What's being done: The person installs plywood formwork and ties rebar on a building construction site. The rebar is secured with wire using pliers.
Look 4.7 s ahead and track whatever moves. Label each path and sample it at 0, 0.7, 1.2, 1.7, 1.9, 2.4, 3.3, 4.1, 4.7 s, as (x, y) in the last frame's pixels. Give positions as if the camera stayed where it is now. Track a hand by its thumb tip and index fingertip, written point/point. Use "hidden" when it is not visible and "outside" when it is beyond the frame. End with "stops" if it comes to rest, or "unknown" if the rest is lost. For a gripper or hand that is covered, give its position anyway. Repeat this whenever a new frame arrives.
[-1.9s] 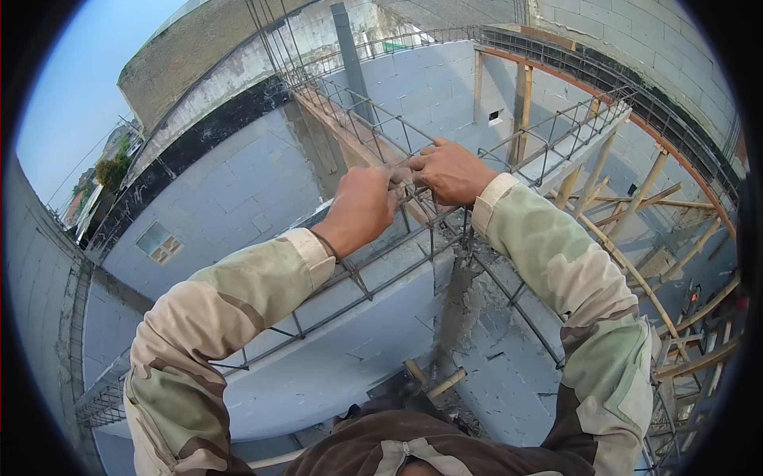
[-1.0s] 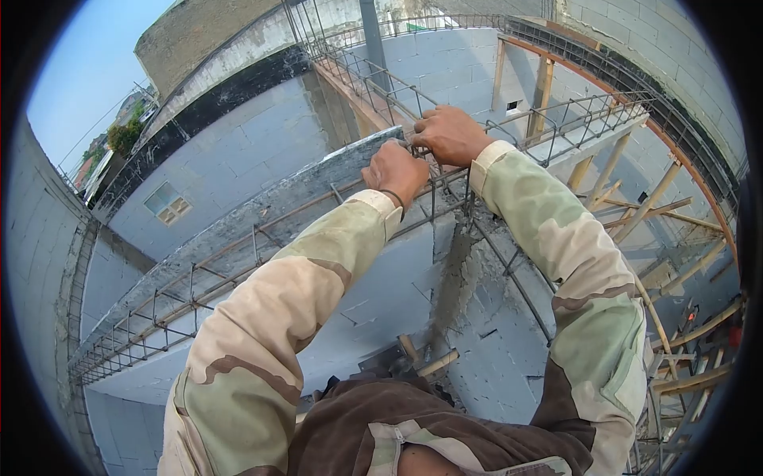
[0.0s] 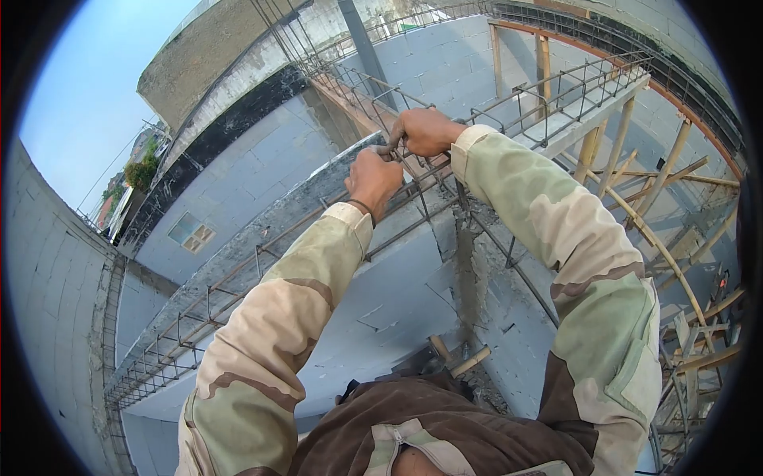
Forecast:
right hand: (414, 141)/(390, 148) (414, 142)/(390, 145) (412, 140)/(393, 141) (408, 152)/(390, 154) (410, 143)/(396, 143) (402, 132)/(404, 127) (405, 143)/(391, 141) (392, 141)/(393, 139) (409, 138)/(397, 136)

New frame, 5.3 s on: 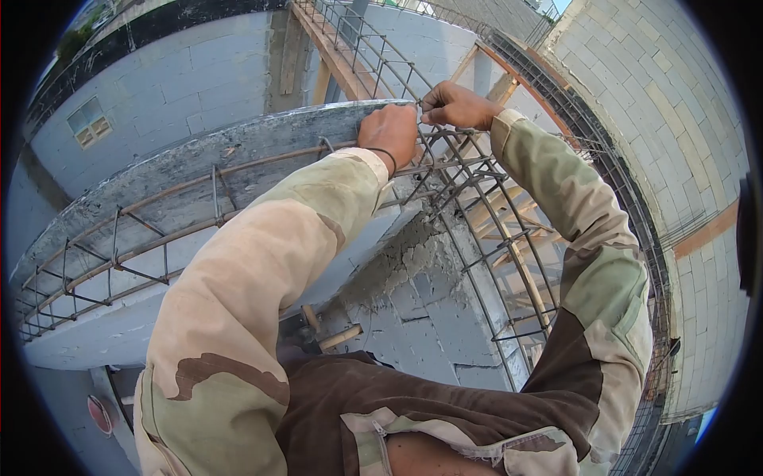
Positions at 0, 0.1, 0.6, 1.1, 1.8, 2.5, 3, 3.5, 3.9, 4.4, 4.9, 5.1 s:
left hand: (405, 133)/(407, 119) (406, 137)/(407, 121) (409, 138)/(408, 122) (429, 135)/(422, 130) (302, 367)/(308, 351) (259, 441)/(256, 440) (303, 469)/(304, 464) (319, 463)/(322, 457) outside (153, 444)/(157, 443) (130, 430)/(137, 429) (125, 429)/(131, 428)
right hand: (425, 121)/(435, 124) (422, 117)/(432, 121) (444, 129)/(435, 121) (435, 107)/(434, 107) (504, 117)/(495, 73) (102, 381)/(95, 374) unknown

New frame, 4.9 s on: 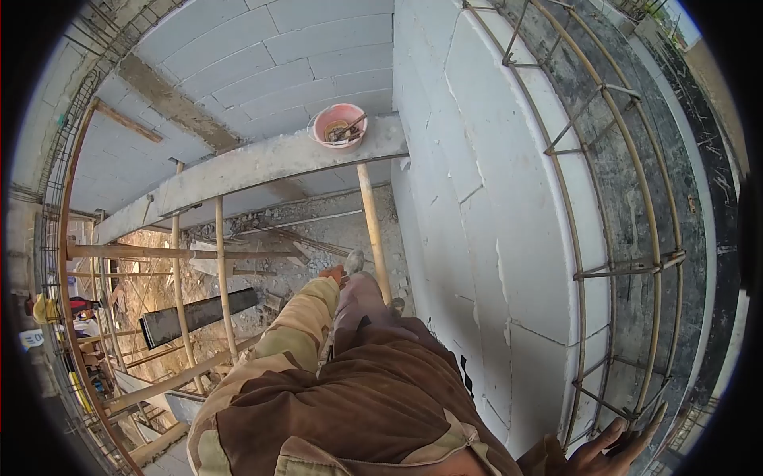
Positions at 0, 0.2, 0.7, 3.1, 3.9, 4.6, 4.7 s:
long-handled steel pliers: (352, 125) (352, 125) (352, 125) hidden hidden outside outside
left hand: (341, 264)/(343, 269) (338, 237)/(340, 242) (363, 133)/(350, 142) unknown
right hand: (626, 420)/(669, 405) (627, 436)/(657, 426) (649, 151)/(664, 174) outside/(605, 460) outside outside outside

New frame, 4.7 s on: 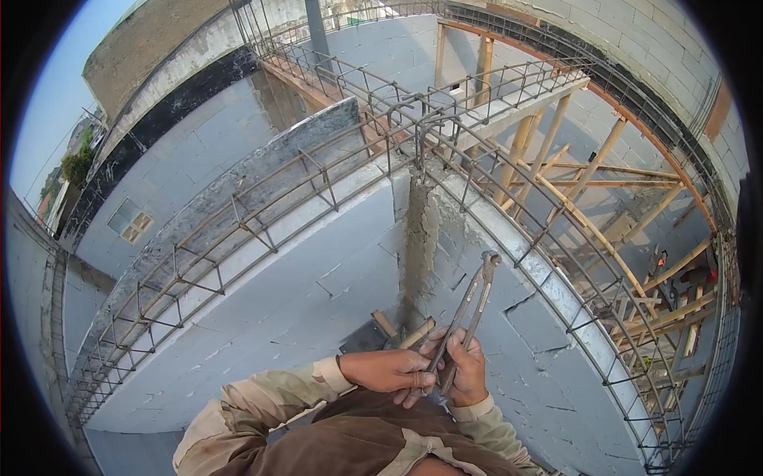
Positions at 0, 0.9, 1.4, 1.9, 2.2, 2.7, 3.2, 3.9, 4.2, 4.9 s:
long-handled steel pliers: (469, 319) (420, 75) (395, 79) (392, 76) (386, 75) (377, 66) (358, 59) (393, 66) (375, 65) (407, 86)
left hand: (433, 378)/(420, 387) (344, 112)/(337, 105) (350, 121)/(338, 118) (349, 118)/(339, 117) (349, 120)/(339, 118) (353, 117)/(342, 100) (352, 114)/(340, 98) (353, 113)/(343, 99) (353, 111)/(343, 101) (355, 115)/(350, 96)
right hand: (458, 337)/(438, 329) (475, 65)/(461, 56) (437, 66)/(403, 53) (415, 60)/(395, 51) (403, 59)/(394, 52) (382, 43)/(381, 41) (353, 44)/(351, 43) (397, 46)/(403, 43) (371, 49)/(375, 47) (436, 74)/(442, 74)

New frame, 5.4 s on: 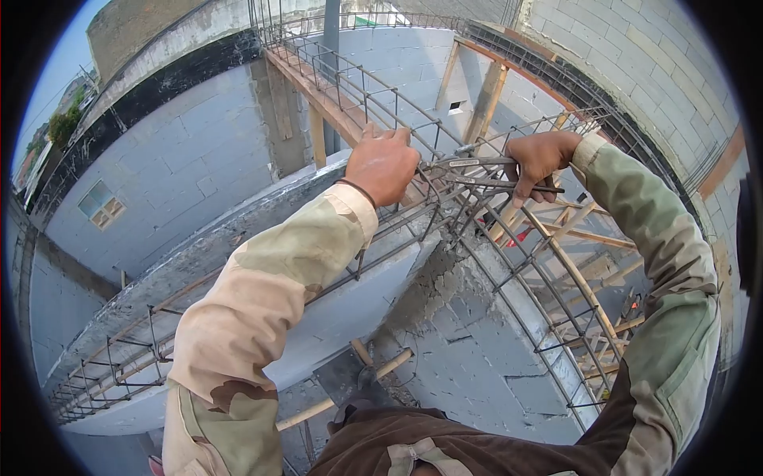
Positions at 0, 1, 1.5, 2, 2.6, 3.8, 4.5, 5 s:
long-handled steel pliers: (490, 174) (486, 165) (483, 159) (487, 172) (478, 169) (482, 163) stops
left hand: (398, 173)/(403, 165) (393, 172)/(404, 160) (396, 172)/(402, 163) (485, 275)/(491, 270) (478, 167)/(510, 169) (475, 137)/(499, 134) (477, 135)/(495, 138) (475, 134)/(494, 141)
right hand: (521, 205)/(530, 198) (504, 153)/(530, 170) (521, 163)/(510, 140) (511, 164)/(524, 183) (522, 182)/(509, 140) (518, 149)/(531, 167) (525, 165)/(526, 159) (529, 152)/(512, 126)

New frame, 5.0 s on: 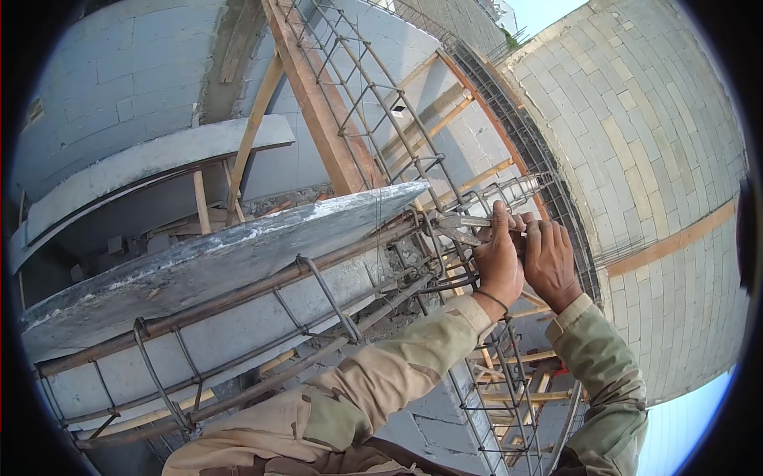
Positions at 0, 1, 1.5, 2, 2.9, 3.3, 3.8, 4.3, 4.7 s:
left hand: (496, 205)/(512, 222) (510, 215)/(528, 211) (509, 206)/(521, 206) (517, 217)/(527, 210) (516, 223)/(520, 212) (525, 229)/(533, 244) (521, 224)/(525, 210) (523, 227)/(536, 238) (520, 215)/(533, 209)
right hand: (532, 242)/(533, 213) (537, 248)/(540, 236) (510, 232)/(514, 220) (536, 260)/(538, 254) (534, 262)/(536, 250) (530, 268)/(532, 234) (530, 246)/(532, 237) (536, 267)/(531, 245) (539, 237)/(543, 227)

